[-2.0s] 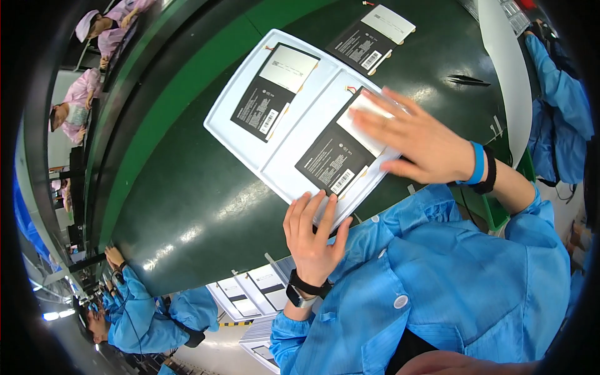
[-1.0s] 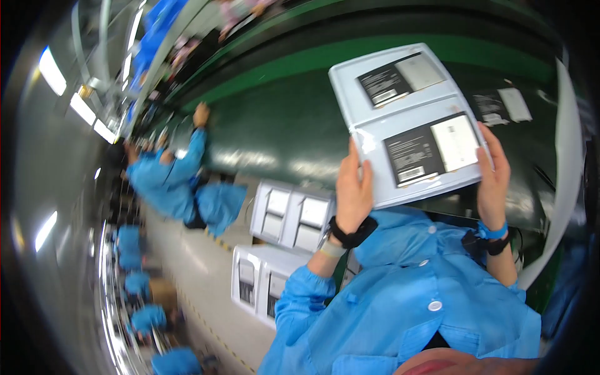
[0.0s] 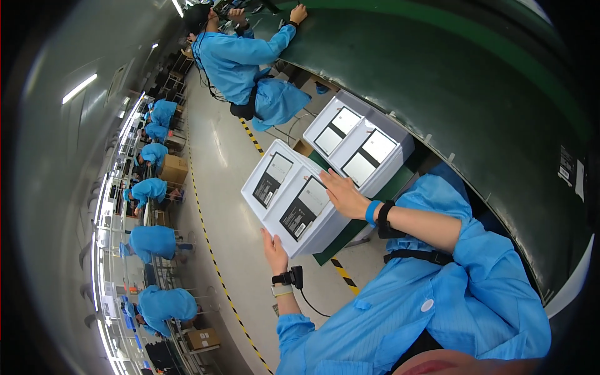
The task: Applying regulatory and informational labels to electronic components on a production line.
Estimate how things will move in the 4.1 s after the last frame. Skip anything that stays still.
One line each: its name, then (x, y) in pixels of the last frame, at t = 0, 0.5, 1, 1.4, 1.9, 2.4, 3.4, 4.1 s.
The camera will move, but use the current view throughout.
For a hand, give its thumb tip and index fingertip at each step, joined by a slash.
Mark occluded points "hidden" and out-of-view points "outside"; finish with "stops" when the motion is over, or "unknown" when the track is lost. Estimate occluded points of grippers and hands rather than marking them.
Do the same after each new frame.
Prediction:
white tray with two batteries: (354, 142) (354, 142) (354, 142) (358, 146) (348, 149) (345, 154) (525, 143) (523, 145)
left hand: (274, 236)/(265, 226) (275, 233)/(273, 226) (306, 147)/(303, 147) (335, 165)/(338, 167) (321, 155)/(320, 161) (306, 168)/(309, 173) (482, 99)/(478, 101) unknown
right hand: (328, 191)/(322, 173) (324, 193)/(321, 175) (394, 146)/(394, 134) (403, 144)/(404, 140) (396, 140)/(395, 136) (398, 149)/(393, 141) (553, 216)/(562, 205) unknown

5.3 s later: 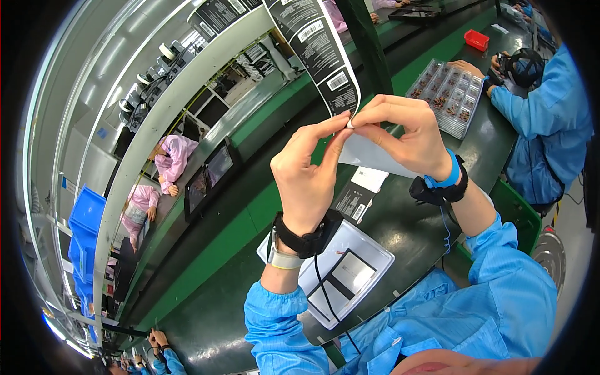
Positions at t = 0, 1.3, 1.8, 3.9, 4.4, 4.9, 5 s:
long backing strip of black labels: (354, 125) (400, 135) stops
black barcode label: (339, 93) (295, 253) (290, 256) (300, 248) stops
left hand: (345, 133)/(342, 116) (281, 260)/(261, 216) (278, 260)/(258, 229) (305, 277)/(290, 261) (303, 277)/(289, 260) (304, 278)/(297, 262) (307, 279)/(299, 263)
right hand: (361, 129)/(354, 123) (315, 240)/(316, 237) (298, 243)/(300, 242) (310, 237)/(315, 237) stops

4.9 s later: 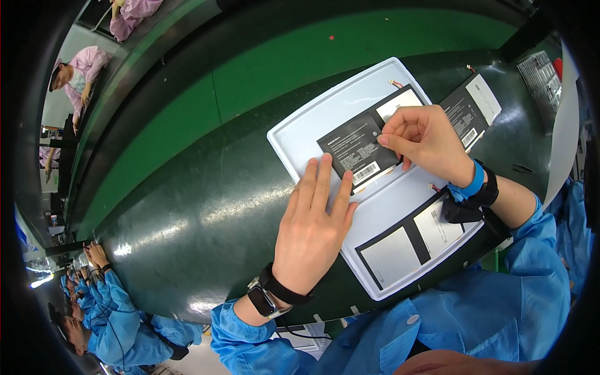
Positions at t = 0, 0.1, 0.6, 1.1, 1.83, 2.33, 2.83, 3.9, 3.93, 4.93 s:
long backing strip of black labels: (565, 127) (565, 127) (565, 127) (565, 127) (565, 127) (565, 127) (565, 127) hidden hidden (573, 144)
left hand: (349, 206)/(347, 175) (350, 209)/(348, 179) (354, 211)/(348, 180) (351, 211)/(349, 180) (348, 209)/(345, 181) (346, 204)/(346, 175) (343, 199)/(330, 150) unknown
right hand: (382, 139)/(386, 142) (381, 139)/(386, 142) (389, 121)/(403, 129) (364, 221)/(344, 154) (407, 205)/(382, 147) (433, 188)/(417, 150) unknown

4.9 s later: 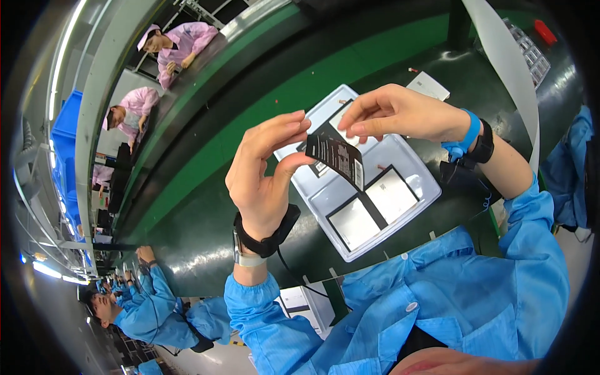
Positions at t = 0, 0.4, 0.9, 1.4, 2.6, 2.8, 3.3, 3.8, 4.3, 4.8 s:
black barcode label: (337, 157) (349, 162) (434, 163) (374, 211) (366, 214) (366, 213) (368, 213) (368, 213) (364, 212) (364, 212)
left hand: (316, 153)/(292, 120) (319, 175)/(298, 149) (359, 207)/(339, 194) (332, 204)/(326, 200) (331, 209)/(328, 204) (331, 209)/(328, 204) (336, 211)/(328, 205) (340, 211)/(327, 205) (353, 249)/(347, 218) (359, 256)/(359, 231)
right hand: (352, 123)/(345, 123) (367, 149)/(372, 148) (445, 154)/(449, 156) (390, 201)/(395, 202) (383, 206)/(387, 207) (382, 206)/(387, 207) (382, 205)/(388, 207) (382, 205)/(388, 207) (378, 205)/(383, 206) (376, 196)/(387, 201)

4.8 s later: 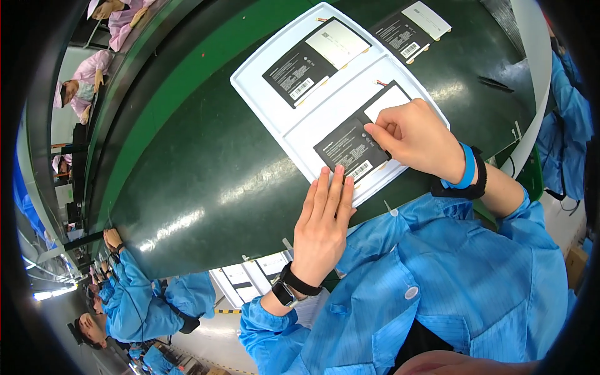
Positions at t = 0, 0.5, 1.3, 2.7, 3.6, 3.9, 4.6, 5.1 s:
white tray with two batteries: (338, 106) (338, 106) (338, 106) (326, 294) (331, 302) stops
white tray with two batteries: (253, 280) (253, 280) (253, 280) (253, 280) (292, 219) (292, 218) (299, 223) (308, 232)
black barcode label: (352, 152) (366, 301) (366, 301) (366, 301) (366, 301) (366, 301) hidden hidden
left hand: (349, 208)/(349, 176) (344, 211)/(348, 183) (341, 211)/(347, 178) (350, 327)/(332, 330) (311, 246)/(310, 247) (311, 242)/(312, 239) (301, 272)/(301, 262) (308, 285)/(305, 273)
right hand: (371, 130)/(383, 137) (348, 224)/(326, 161) (404, 189)/(384, 143) (339, 250)/(318, 250) (304, 172)/(297, 168) (304, 177)/(295, 178) (316, 157)/(308, 165) (365, 172)/(338, 161)

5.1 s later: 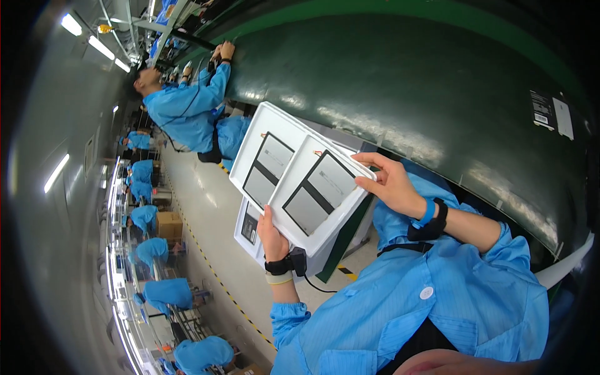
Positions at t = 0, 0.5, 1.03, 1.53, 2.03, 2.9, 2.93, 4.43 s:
white tray with two batteries: (298, 178) (445, 106) (475, 118) (487, 118) stops
left hand: (267, 207)/(275, 200) (395, 112)/(393, 102) (433, 96)/(410, 92) unknown
right hand: (357, 181)/(352, 157) (498, 170)/(506, 151) (560, 171)/(564, 164) unknown

